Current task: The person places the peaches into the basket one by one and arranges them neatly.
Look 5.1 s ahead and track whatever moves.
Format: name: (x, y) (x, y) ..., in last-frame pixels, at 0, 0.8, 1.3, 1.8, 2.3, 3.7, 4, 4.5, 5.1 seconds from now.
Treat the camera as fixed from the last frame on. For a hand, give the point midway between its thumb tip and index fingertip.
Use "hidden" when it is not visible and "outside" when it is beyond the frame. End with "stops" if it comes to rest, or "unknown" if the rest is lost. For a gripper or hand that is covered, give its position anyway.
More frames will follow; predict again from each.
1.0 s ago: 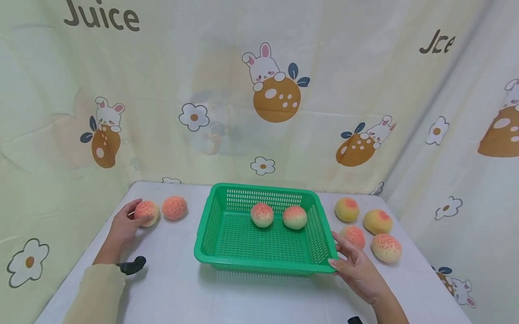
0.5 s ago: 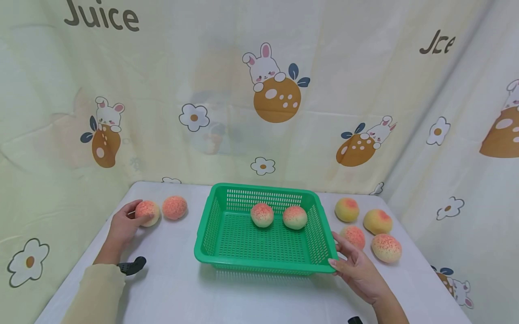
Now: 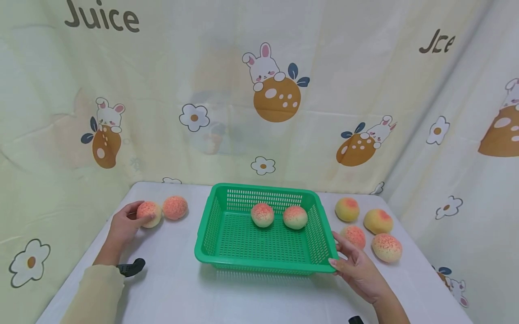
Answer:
pink and cream peach: (149, 214) (156, 199) (167, 192) (177, 187) (191, 186) (220, 189) (222, 190) (225, 191) (227, 194)
left hand: (161, 205) (169, 191) (180, 184) (190, 180) (204, 180) (232, 183) (233, 185) (237, 185) (238, 189)

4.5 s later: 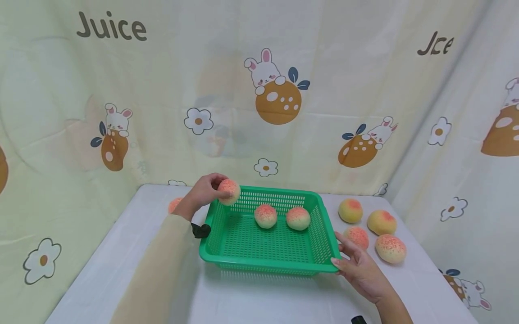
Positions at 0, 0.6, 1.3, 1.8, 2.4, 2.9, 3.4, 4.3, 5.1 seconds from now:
pink and cream peach: (229, 192) (230, 195) (233, 197) (236, 202) (233, 203) (232, 205) (235, 212) stops
left hand: (240, 186) (242, 190) (245, 193) (248, 198) (244, 199) (244, 200) (244, 204) (233, 195) (204, 196)

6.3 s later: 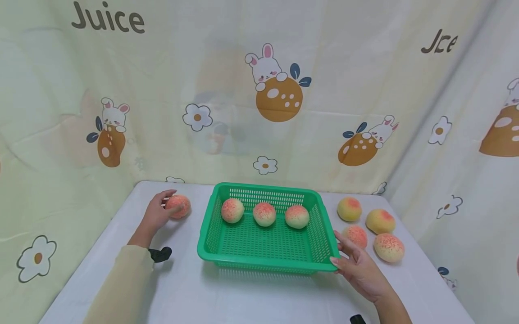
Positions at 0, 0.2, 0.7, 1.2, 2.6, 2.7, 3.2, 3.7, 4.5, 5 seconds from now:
mostly pink peach: (178, 207) (178, 207) (178, 206) (178, 205) (183, 207) (184, 207) (186, 205) (192, 205) (209, 200) (228, 200)
left hand: (190, 197) (189, 198) (189, 201) (189, 200) (194, 202) (194, 202) (196, 201) (201, 200) (219, 196) (238, 195)

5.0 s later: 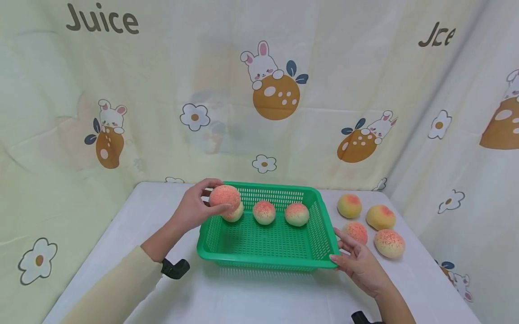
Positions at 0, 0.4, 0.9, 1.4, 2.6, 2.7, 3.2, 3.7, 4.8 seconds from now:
mostly pink peach: (225, 200) (239, 199) (254, 197) (266, 199) (291, 216) (293, 217) (296, 222) (299, 229) (300, 233)
left hand: (237, 194) (251, 193) (265, 191) (276, 192) (298, 210) (300, 212) (303, 216) (305, 221) (299, 216)

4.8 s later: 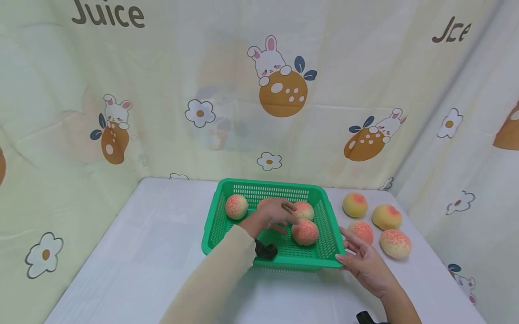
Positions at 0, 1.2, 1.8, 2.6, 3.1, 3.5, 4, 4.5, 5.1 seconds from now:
left hand: (305, 215) (268, 219) (232, 225) (217, 225) stops
right hand: (343, 238) (344, 238) (343, 238) (344, 239) (356, 234) (373, 228) (391, 221) (398, 218) (404, 219)

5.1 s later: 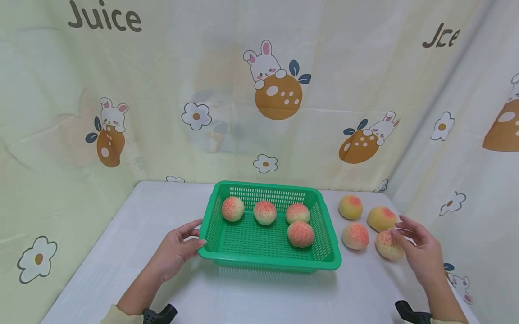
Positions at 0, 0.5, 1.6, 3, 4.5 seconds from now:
large pink-speckled peach: (390, 245) (390, 245) (390, 245) (390, 249) (352, 226)
right hand: (398, 220) (399, 224) (399, 232) (396, 238) (359, 218)

